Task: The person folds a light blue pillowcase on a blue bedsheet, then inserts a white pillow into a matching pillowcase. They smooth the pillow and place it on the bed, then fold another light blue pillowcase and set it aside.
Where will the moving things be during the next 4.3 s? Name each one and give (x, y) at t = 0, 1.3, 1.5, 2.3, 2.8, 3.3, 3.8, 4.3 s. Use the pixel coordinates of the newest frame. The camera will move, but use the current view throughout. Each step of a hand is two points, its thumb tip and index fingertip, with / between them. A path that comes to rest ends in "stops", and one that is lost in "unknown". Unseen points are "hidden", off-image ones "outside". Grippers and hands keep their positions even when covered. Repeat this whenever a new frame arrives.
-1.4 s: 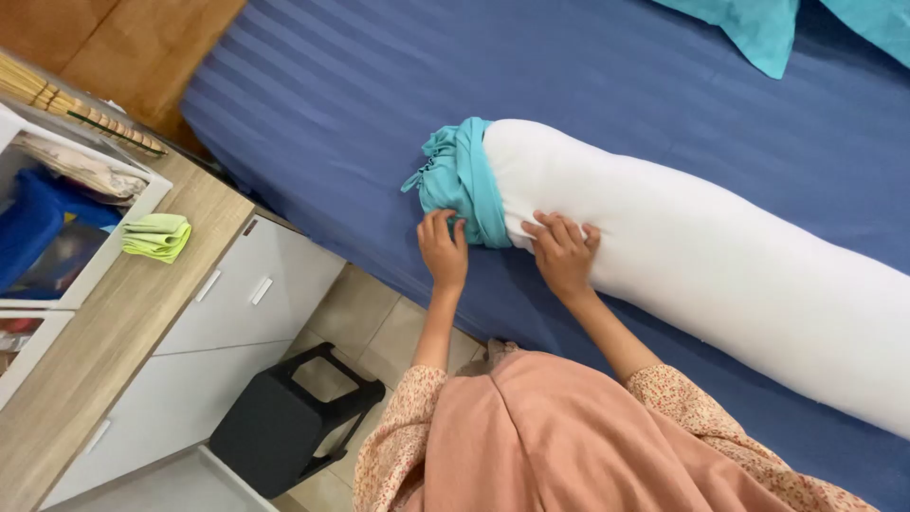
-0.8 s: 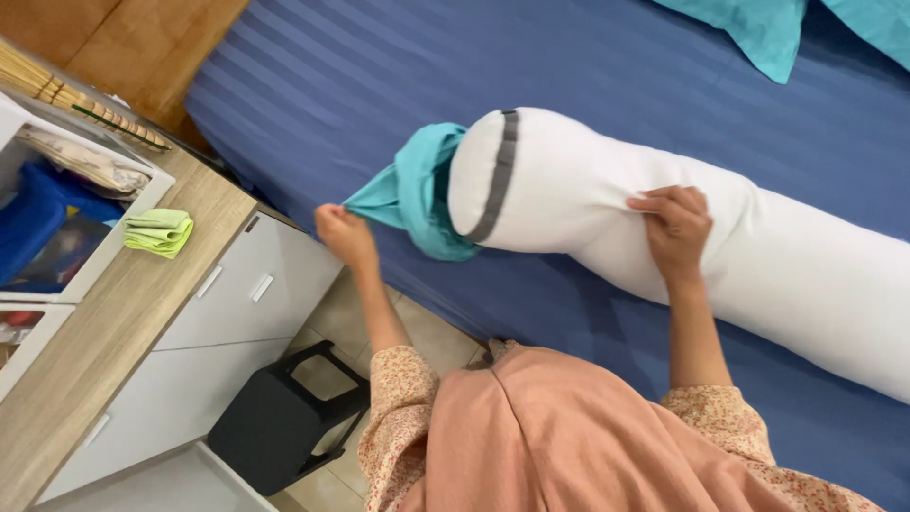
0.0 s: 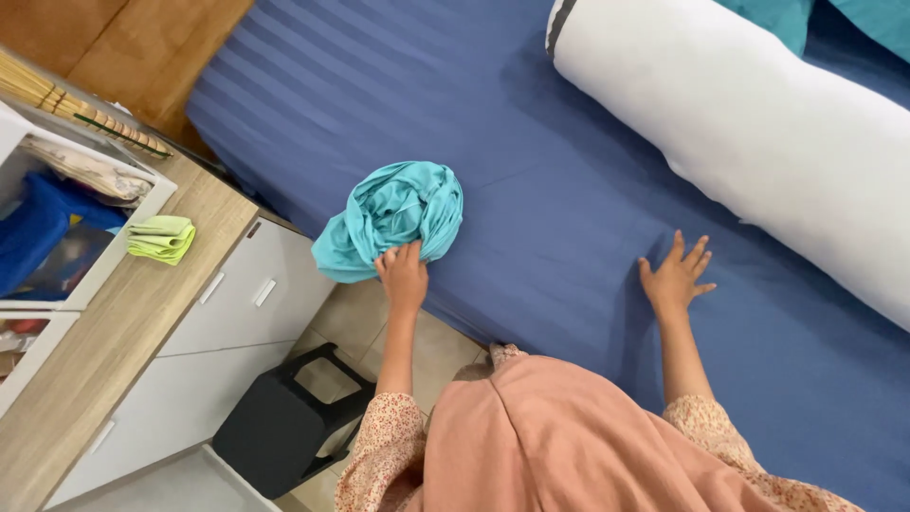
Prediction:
turquoise drawstring bolster pillowcase: (394, 216) (550, 252) (591, 274) (617, 301) (654, 276) (567, 235) (573, 235) (562, 231)
left hand: (423, 260)/(419, 242) (429, 245)/(430, 244) (433, 226)/(437, 226) (571, 330)/(586, 312) (489, 144)/(501, 151) (565, 296)/(567, 280) (557, 276)/(574, 266) (548, 233)/(545, 213)
right hand: (640, 259)/(683, 230) (667, 255)/(643, 246) (761, 305)/(734, 291) (672, 350)/(724, 340) (820, 379)/(803, 385) (631, 322)/(628, 316) (681, 284)/(684, 277) (602, 319)/(591, 290)

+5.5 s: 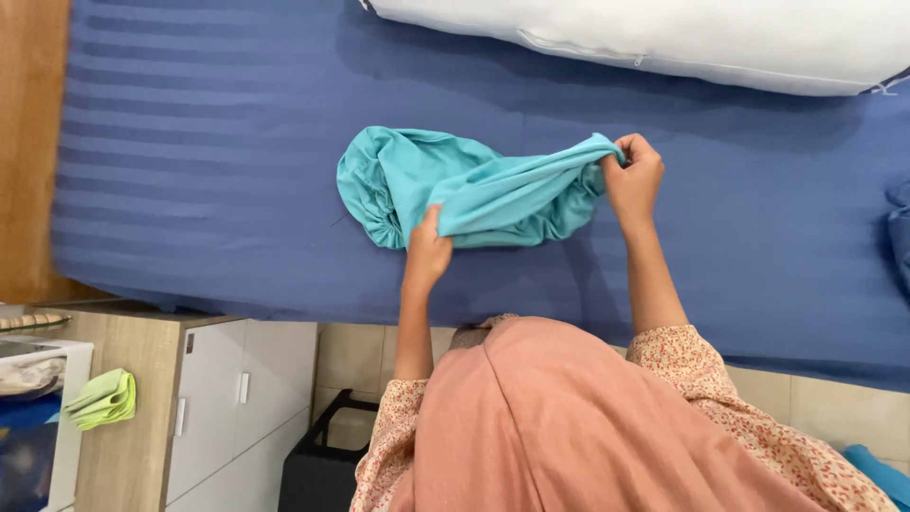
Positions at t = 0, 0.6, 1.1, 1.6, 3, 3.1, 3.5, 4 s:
turquoise drawstring bolster pillowcase: (469, 188) (470, 207) (489, 222) (505, 233) (506, 219) (511, 223) (502, 225) (503, 215)
left hand: (443, 229)/(441, 204) (451, 259)/(442, 224) (488, 285)/(487, 253) (612, 300)/(594, 276) (479, 242)/(466, 230) (486, 249)/(469, 236) (482, 251)/(475, 245) (546, 254)/(515, 232)
right hand: (606, 146)/(611, 153) (619, 232)/(626, 227) (641, 213)/(647, 212) (667, 208)/(676, 213) (700, 182)/(712, 180) (722, 174)/(738, 170) (677, 213)/(676, 197) (684, 229)/(674, 235)

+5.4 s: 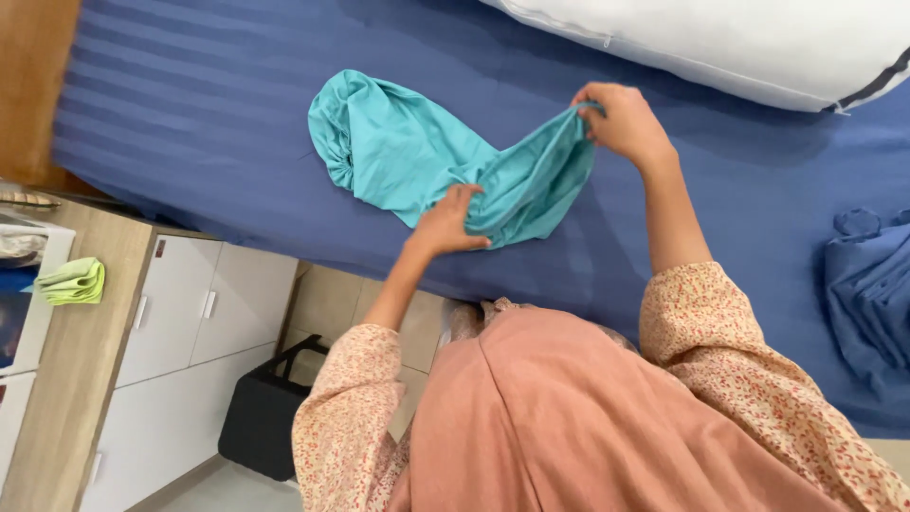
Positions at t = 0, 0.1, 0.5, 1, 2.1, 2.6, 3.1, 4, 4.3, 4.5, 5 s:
turquoise drawstring bolster pillowcase: (448, 161) (448, 162) (440, 157) (535, 143) (551, 206) (562, 181) (531, 135) (548, 159) (531, 158) (534, 148) (585, 166)
left hand: (487, 239)/(478, 191) (493, 239)/(485, 207) (382, 188)/(354, 156) (604, 297)/(626, 252) (381, 222)/(355, 222) (391, 193)/(360, 165) (280, 116)/(277, 111) (311, 153)/(312, 155) (305, 120)/(289, 118) (332, 144)/(298, 142) (321, 148)/(311, 138)
right hand: (582, 112)/(575, 108) (573, 74)/(565, 72) (523, 24)/(514, 17) (716, 76)/(720, 52) (744, 322)/(772, 310) (449, 233)/(445, 208) (474, 181)/(480, 181) (467, 117)/(465, 115) (430, 100)/(431, 70) (457, 131)/(461, 106) (659, 232)/(693, 255)

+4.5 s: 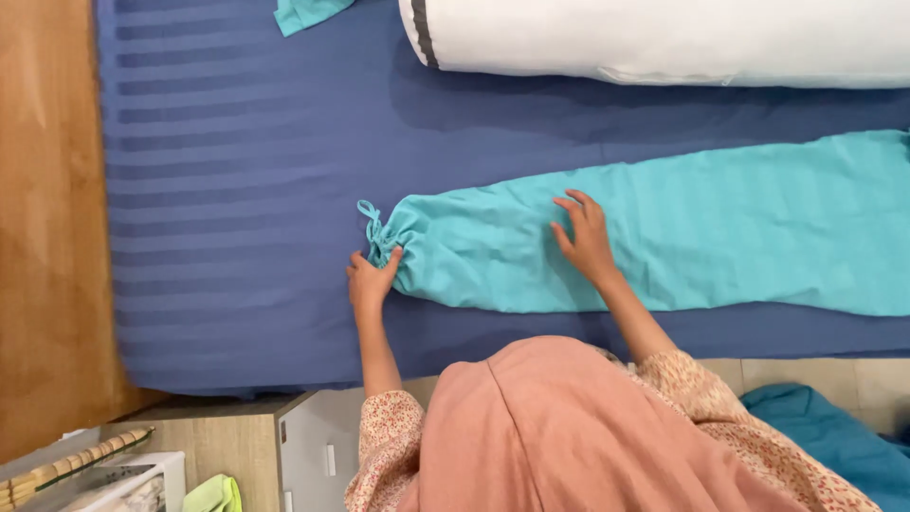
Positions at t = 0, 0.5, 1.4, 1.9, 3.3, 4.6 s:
turquoise drawstring bolster pillowcase: (647, 232) (679, 224) (621, 245) (642, 275) (513, 241) (512, 205)
left hand: (398, 248)/(353, 249) (382, 251)/(367, 242) (402, 273)/(395, 263) (393, 323)/(388, 326) (392, 259)/(372, 245) (485, 166)/(484, 138)
right hand: (554, 224)/(557, 199) (746, 264)/(786, 282) (876, 293)/(855, 279) (901, 347)/(884, 325) (643, 202)/(649, 184) (648, 224)/(664, 222)

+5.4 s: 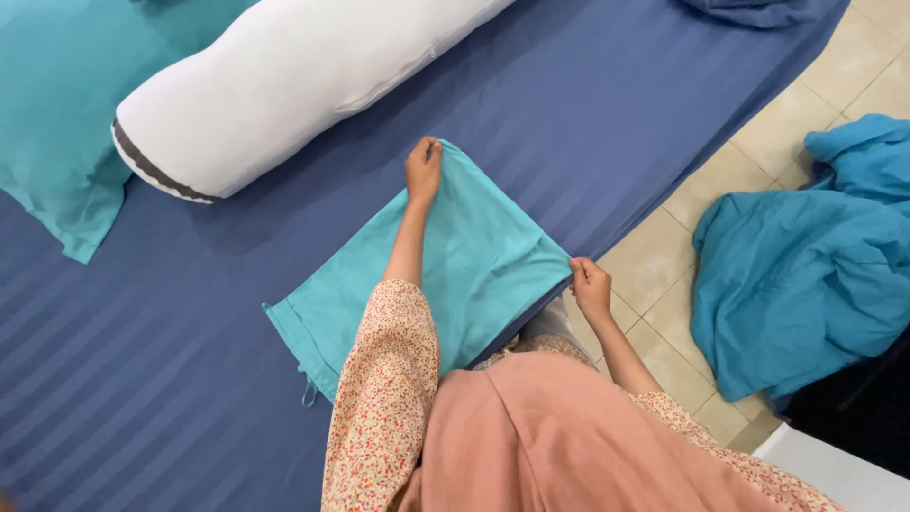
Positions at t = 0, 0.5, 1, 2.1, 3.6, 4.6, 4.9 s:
turquoise drawstring bolster pillowcase: (444, 270) (446, 276) (444, 273) (481, 227) (498, 275) (522, 290) (525, 284)
left hand: (438, 142)/(437, 142) (460, 163)/(451, 155) (446, 142)/(438, 145) (269, 191)/(268, 206) (417, 306)/(408, 307) (500, 279)/(467, 263) (490, 285)/(448, 279)
right hand: (572, 257)/(566, 265) (555, 259)/(565, 256) (570, 259)/(565, 264) (624, 167)/(616, 147) (529, 205)/(538, 179) (502, 269)/(500, 234) (537, 243)/(545, 203)

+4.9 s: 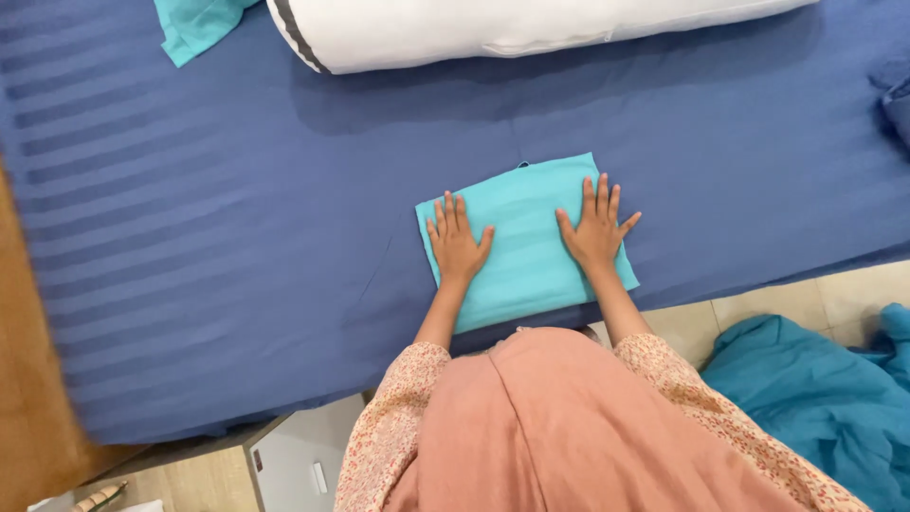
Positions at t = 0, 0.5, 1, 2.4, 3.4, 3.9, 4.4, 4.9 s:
turquoise drawstring bolster pillowcase: (523, 242) (518, 234) (525, 245) (506, 223) (516, 227) (527, 224) (523, 227) (518, 221)
left hand: (490, 224)/(455, 194) (484, 324)/(487, 281) (534, 194)/(519, 156) (445, 213)/(440, 219) (453, 235)/(442, 206) (517, 241)/(509, 203) (514, 235)/(501, 192) (490, 211)/(477, 173)
right hand: (558, 211)/(590, 177) (595, 266)/(630, 239) (597, 285)/(611, 281) (573, 202)/(579, 199) (577, 232)/(587, 201) (541, 226)/(553, 193) (523, 232)/(542, 194) (525, 218)/(556, 172)

